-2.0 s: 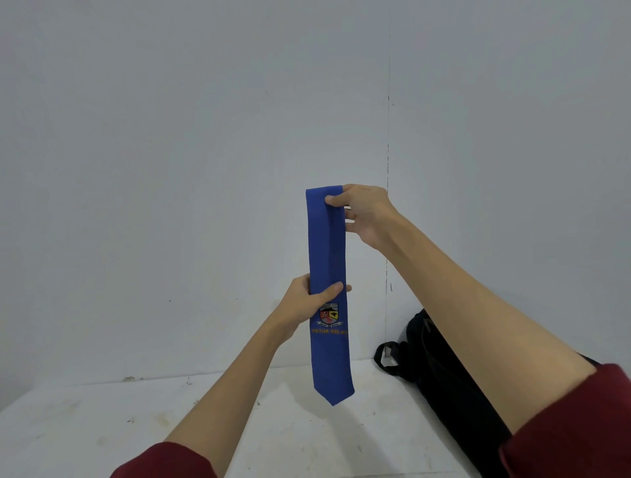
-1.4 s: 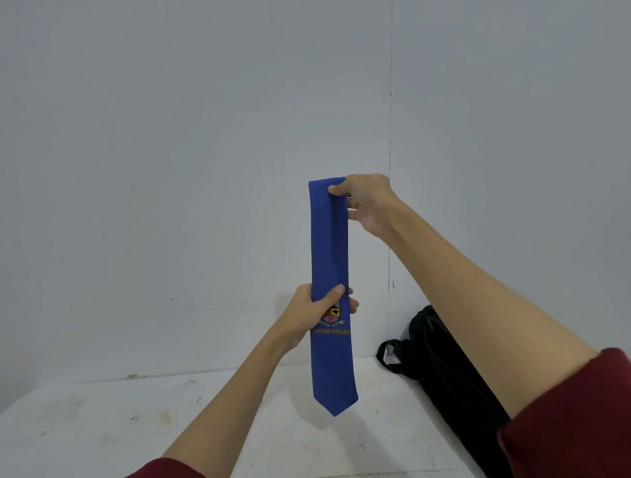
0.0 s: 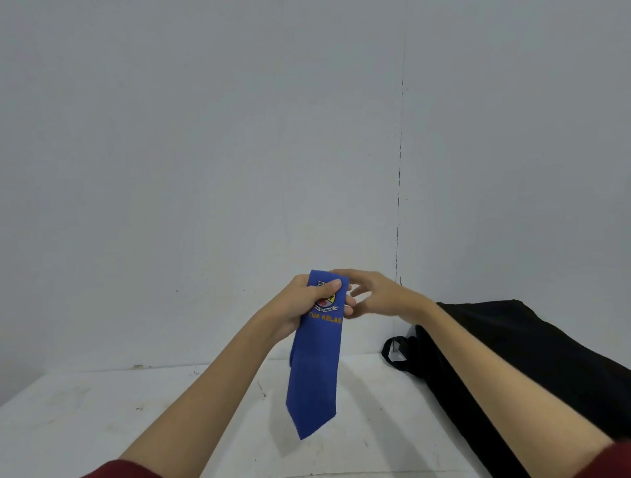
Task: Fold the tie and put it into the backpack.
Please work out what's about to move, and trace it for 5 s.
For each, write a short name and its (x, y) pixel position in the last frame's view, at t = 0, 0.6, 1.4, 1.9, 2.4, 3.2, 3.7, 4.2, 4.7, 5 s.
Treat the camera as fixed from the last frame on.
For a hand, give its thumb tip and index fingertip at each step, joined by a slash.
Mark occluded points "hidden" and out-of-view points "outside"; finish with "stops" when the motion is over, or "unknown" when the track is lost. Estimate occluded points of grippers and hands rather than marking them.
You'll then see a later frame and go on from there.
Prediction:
blue tie with crest: (317, 350) (333, 341) (330, 326) (331, 324) (335, 316) (330, 299) (329, 299) (328, 296) (325, 300) (328, 310)
left hand: (343, 281)/(351, 287) (350, 295)/(359, 291) (338, 273)/(335, 267) (336, 269)/(335, 264) (334, 260)/(332, 260) (312, 245)/(317, 253) (307, 251)/(317, 248) (317, 268)/(314, 259) (311, 270)/(307, 260) (316, 279)/(310, 267)
right hand: (347, 312)/(325, 279) (361, 266)/(336, 257) (342, 277)/(330, 278) (335, 293)/(322, 287) (343, 269)/(322, 289) (318, 302)/(321, 298) (314, 311)/(318, 298) (321, 311)/(324, 318) (322, 314)/(321, 321) (323, 323)/(322, 330)

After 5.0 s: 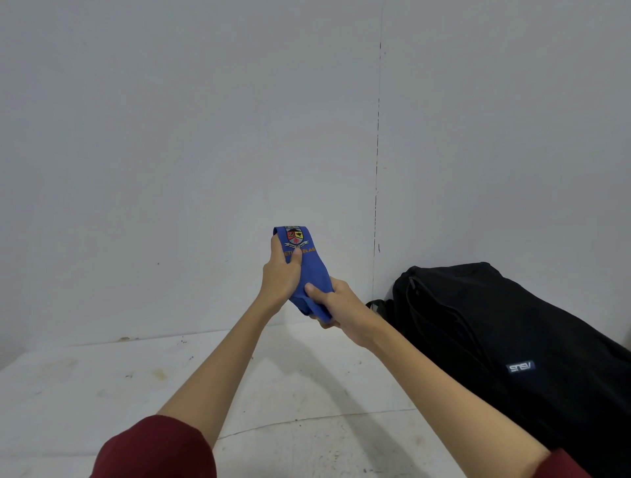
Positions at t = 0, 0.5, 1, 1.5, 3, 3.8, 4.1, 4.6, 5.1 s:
blue tie with crest: (308, 273) (336, 312) (367, 314) (421, 301) (457, 307) (467, 313) (463, 311) (456, 320) (457, 325)
black ASUS backpack: (501, 347) (501, 347) (501, 347) (501, 347) outside outside outside outside (616, 315)
left hand: (296, 245)/(290, 234) (330, 284)/(327, 276) (364, 295)/(350, 275) (404, 289)/(396, 269) (446, 288)/(438, 286) (448, 285)/(441, 289) (446, 290)/(441, 287) (425, 300)/(431, 287) (406, 319)/(407, 329)
right hand: (303, 284)/(303, 290) (335, 331)/(337, 333) (367, 332)/(368, 325) (426, 305)/(435, 329) (472, 294)/(486, 296) (466, 281)/(492, 277) (464, 292)/(486, 289) (452, 310)/(471, 314) (444, 295)/(461, 299)

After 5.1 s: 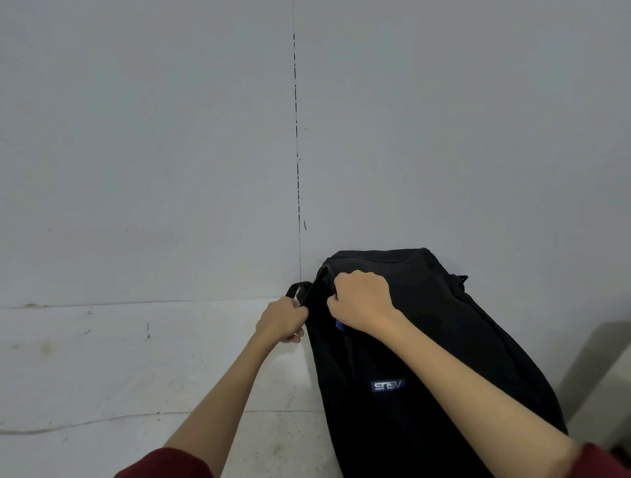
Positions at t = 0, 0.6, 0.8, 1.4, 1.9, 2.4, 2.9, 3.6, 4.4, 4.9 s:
blue tie with crest: (339, 326) (268, 340) (190, 349) (12, 384) (54, 381) (54, 381) (71, 407) (102, 394) stops
black ASUS backpack: (429, 365) (356, 381) (269, 388) (80, 429) (160, 389) (167, 382) (164, 392) (162, 393) (143, 387) (118, 413)
left hand: (303, 311)/(301, 322) (225, 300)/(214, 312) (161, 300)/(151, 312) (55, 314)/(64, 320) (123, 303)/(138, 301) (75, 345)/(73, 335) (61, 380)/(88, 368) (99, 298)/(111, 293) (92, 294)/(103, 297) (50, 332)/(57, 342)
right hand: (337, 289)/(347, 296) (260, 273)/(270, 289) (193, 273)/(197, 289) (77, 282)/(87, 287) (148, 286)/(136, 282) (147, 276)/(148, 279) (142, 280)/(146, 281) (141, 290)/(139, 290) (149, 272)/(144, 273) (109, 299)/(103, 305)

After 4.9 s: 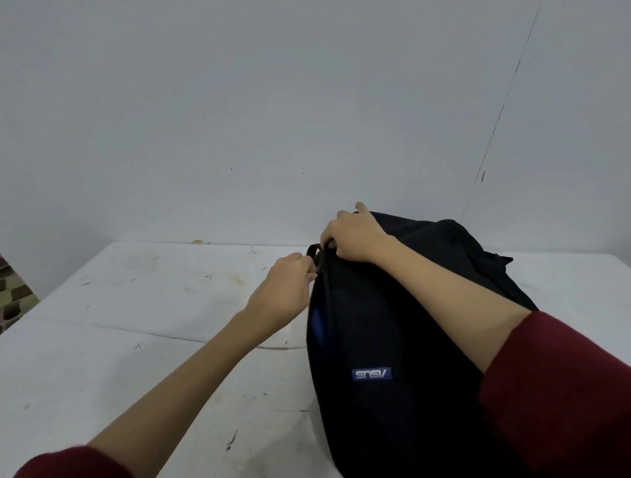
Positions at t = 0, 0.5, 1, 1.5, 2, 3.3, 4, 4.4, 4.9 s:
black ASUS backpack: (419, 340) (441, 366) (452, 388) (459, 391) (507, 395) (397, 172) (404, 170) (403, 166) (403, 177)
left hand: (310, 264)/(310, 273) (320, 339)/(321, 347) (381, 473)/(385, 392) (366, 476)/outside (357, 308)/(384, 326) (374, 50)/(371, 39) (364, 45)/(333, 69) (366, 57)/(370, 41) (365, 110)/(368, 107)
right hand: (333, 238)/(320, 244) (335, 286)/(323, 287) (400, 316)/(391, 299) outside/(533, 445) outside/(619, 307) (424, 79)/(428, 61) (465, 47)/(488, 28) (484, 72)/(478, 69) (453, 76)/(443, 93)

